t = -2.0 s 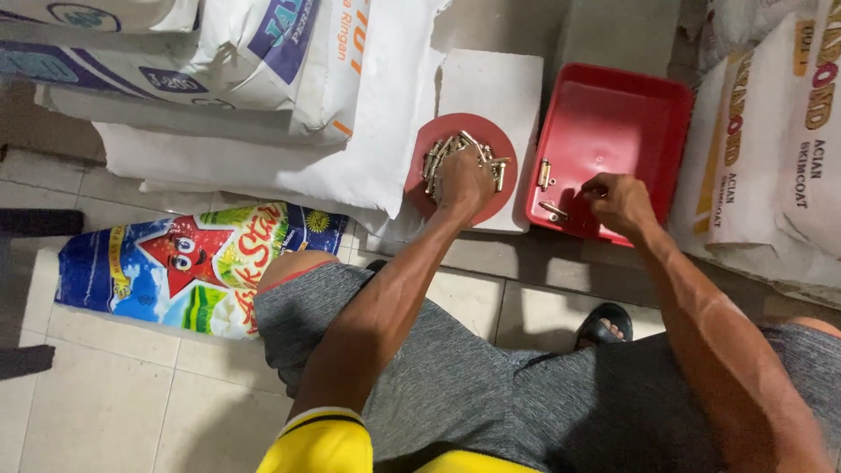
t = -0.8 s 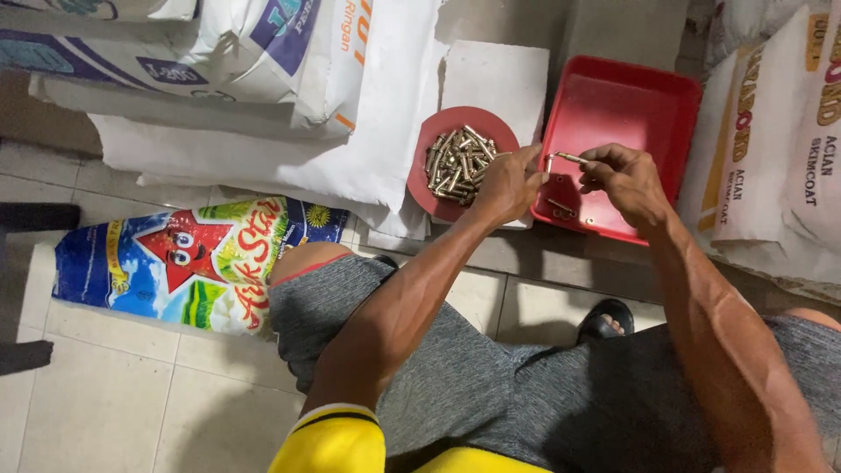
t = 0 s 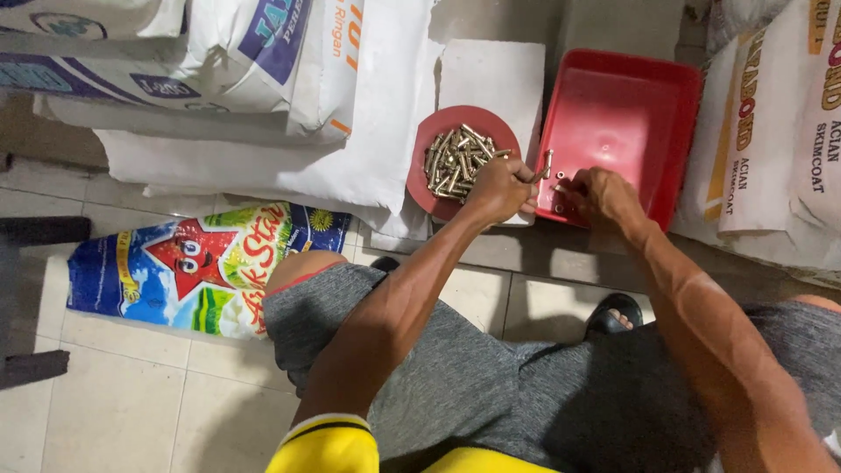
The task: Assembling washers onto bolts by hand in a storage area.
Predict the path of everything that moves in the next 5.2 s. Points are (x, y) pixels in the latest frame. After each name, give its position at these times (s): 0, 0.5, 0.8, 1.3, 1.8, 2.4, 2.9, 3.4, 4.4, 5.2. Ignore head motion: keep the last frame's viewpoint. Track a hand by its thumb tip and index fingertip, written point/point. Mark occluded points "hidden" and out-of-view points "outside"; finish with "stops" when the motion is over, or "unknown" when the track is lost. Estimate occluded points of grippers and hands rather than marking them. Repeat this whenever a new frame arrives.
metal anchor bolt: (536, 175) (535, 164) (530, 168) (534, 171) (536, 172) (531, 166) (530, 159) (533, 164) (548, 160) (520, 160)
small metal nut: (561, 173) (561, 173) (561, 173) (561, 173) (561, 173) (561, 173) (561, 173) (547, 153) (557, 159) (529, 154)
left hand: (544, 187)/(534, 179) (537, 176)/(530, 165) (532, 185)/(527, 171) (533, 185)/(531, 172) (536, 184)/(535, 170) (533, 177)/(532, 172) (533, 170)/(531, 160) (529, 175)/(532, 165) (539, 177)/(545, 169) (524, 172)/(526, 166)
right hand: (574, 197)/(573, 188) (567, 208)/(566, 199) (569, 205)/(572, 188) (565, 175)/(560, 167) (541, 165)/(546, 159) (536, 165)/(534, 152) (575, 151)/(577, 137) (553, 158)/(548, 144) (570, 147)/(568, 188) (578, 139)/(575, 159)

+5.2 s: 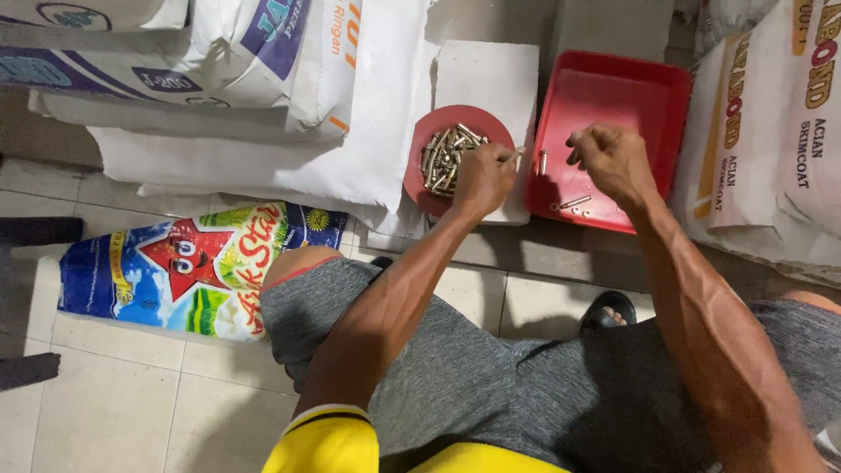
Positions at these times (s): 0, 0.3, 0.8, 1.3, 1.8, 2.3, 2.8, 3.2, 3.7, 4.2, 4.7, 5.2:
metal anchor bolt: (574, 202) (567, 185) (557, 159) (517, 163) (520, 167) (528, 170) (535, 170) (529, 157) (538, 161) (557, 162) (567, 156) (564, 150)
small metal washer: (553, 206) (553, 206) (553, 206) (554, 194) (554, 182) (554, 171) (538, 164) (531, 150) (542, 156) hidden hidden hidden
small metal nut: (576, 210) (576, 210) (576, 210) hidden hidden hidden hidden hidden (578, 157) (570, 155) (582, 152) (578, 146)
left hand: (516, 168)/(518, 163) (502, 167)/(500, 150) (541, 171)/(527, 164) (530, 170)/(526, 167) (529, 188)/(525, 172) (531, 184)/(525, 170) (534, 182)/(531, 170) (527, 170)/(528, 161) (534, 172)/(535, 160) (547, 175)/(554, 162) (552, 164)/(563, 156) (545, 162)/(556, 152)
right hand: (568, 135)/(565, 155) (583, 200)/(572, 182) (562, 175)/(564, 167) (561, 195)/(552, 187) (555, 202)/(557, 190) (557, 176)/(555, 171) (545, 163)/(543, 153) (575, 197)/(571, 189) (575, 165)/(577, 153) (573, 159)/(567, 149) (584, 143)/(591, 157) (577, 132)/(584, 162)

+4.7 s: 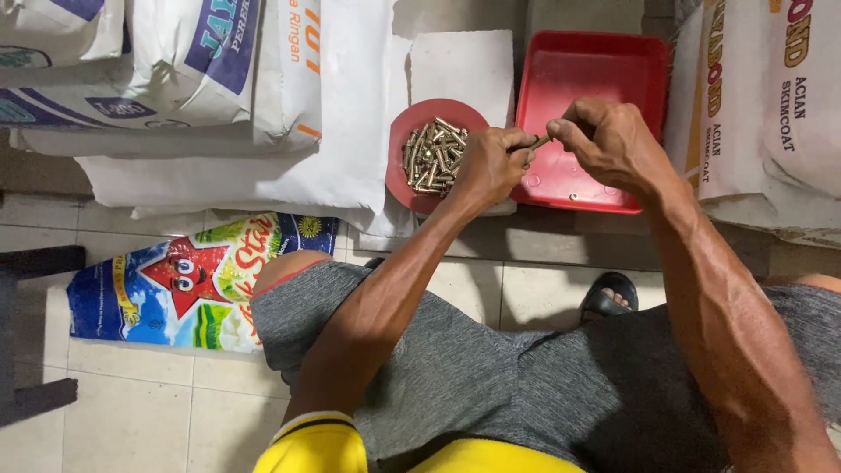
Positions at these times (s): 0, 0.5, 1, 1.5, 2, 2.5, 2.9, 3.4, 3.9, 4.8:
metal anchor bolt: (539, 142) (534, 137) (536, 137) (548, 138) (570, 137) (566, 148) (560, 124) (566, 113) (570, 114) (583, 152)
left hand: (527, 151)/(538, 141) (519, 150)/(528, 139) (526, 151)/(531, 142) (529, 144)/(539, 147) (525, 135)/(540, 134) (517, 141)/(534, 144) (524, 129)/(532, 140) (541, 141)/(542, 146) (543, 136)/(546, 144) (519, 144)/(517, 126)
right hand: (554, 127)/(564, 140) (544, 116)/(556, 147) (573, 90)/(557, 136) (549, 118)/(565, 140) (561, 114)/(564, 122) (546, 115)/(563, 139) (547, 96)/(557, 124) (559, 107)/(585, 163) (565, 98)/(580, 153) (551, 147)/(554, 127)

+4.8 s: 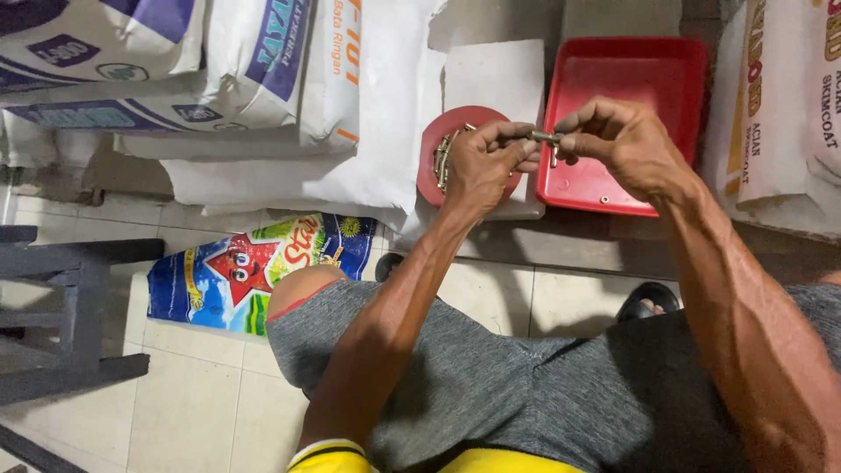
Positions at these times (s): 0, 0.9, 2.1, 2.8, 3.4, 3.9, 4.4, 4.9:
metal anchor bolt: (545, 137) (566, 165) (551, 149) (623, 183) stops
small metal nut: (557, 138) (586, 153) hidden hidden hidden hidden hidden hidden
left hand: (530, 144)/(530, 128) (548, 159)/(546, 146) (491, 121)/(490, 122) (450, 164)/(455, 162) (489, 187)/(483, 176) (487, 181)/(488, 166) (487, 169)/(490, 161) (495, 165)/(496, 159)
right hand: (562, 147)/(565, 128) (588, 158)/(592, 144) (557, 159)/(556, 148) (527, 168)/(523, 153) (534, 188)/(527, 150) (515, 167)/(508, 161) (516, 177)/(515, 165) (507, 169)/(500, 158)

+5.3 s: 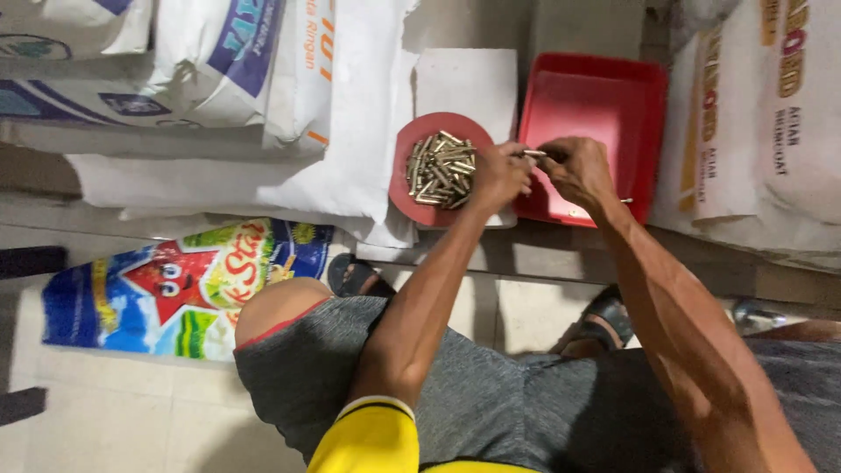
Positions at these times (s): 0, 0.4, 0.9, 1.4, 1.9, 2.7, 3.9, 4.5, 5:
metal anchor bolt: (534, 154) (574, 176) stops
metal anchor bolt: hidden (532, 134) (582, 149) stops
left hand: (526, 158)/(529, 148) (532, 143)/(527, 126) (472, 186)/(443, 162) (452, 174)/(451, 169) (434, 168)/(426, 162) (434, 149)/(430, 143) (453, 182)/(441, 172) (449, 180)/(441, 166) (437, 167)/(435, 163)
right hand: (538, 158)/(535, 146) (594, 176)/(602, 168) (595, 199)/(592, 196) (501, 200)/(505, 187) (477, 170)/(458, 142) (477, 155)/(469, 142) (508, 179)/(505, 165) (469, 181)/(465, 175) (465, 171)/(449, 167)

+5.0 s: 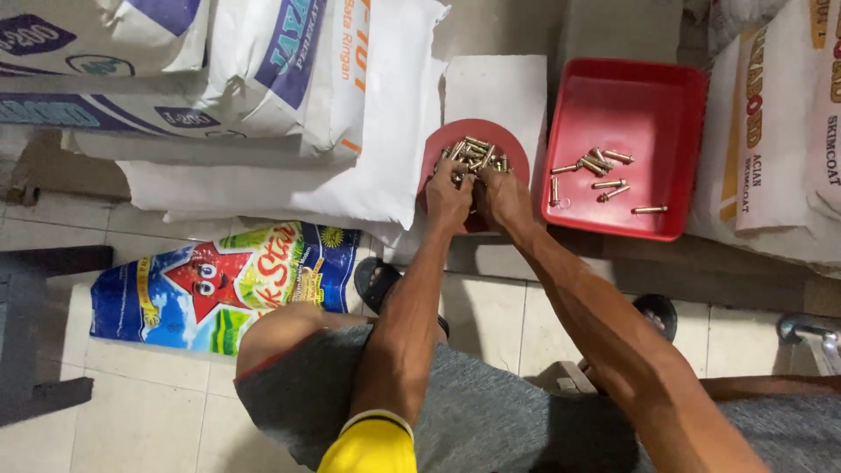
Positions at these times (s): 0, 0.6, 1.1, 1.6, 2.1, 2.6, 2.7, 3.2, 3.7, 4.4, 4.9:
metal anchor bolt: hidden hidden hidden hidden hidden hidden hidden hidden hidden (505, 181) (484, 198)
left hand: (467, 174)/(464, 170) (466, 159)/(466, 159) (579, 159)/(579, 154) (575, 144)/(579, 136) (479, 180)/(467, 167) (464, 200)/(467, 191) (467, 202)/(468, 196) (451, 180)/(452, 190) (477, 203)/(472, 205) (473, 165)/(468, 166) (462, 163)/(473, 162)
right hand: (494, 178)/(478, 174) (536, 163)/(537, 162) (615, 180)/(620, 167) (631, 180)/(627, 161) (522, 210)/(514, 181) (495, 196)/(486, 187) (492, 193)/(482, 189) (497, 193)/(494, 186) (495, 200)/(483, 195) (513, 186)/(511, 179) (494, 196)/(491, 176)

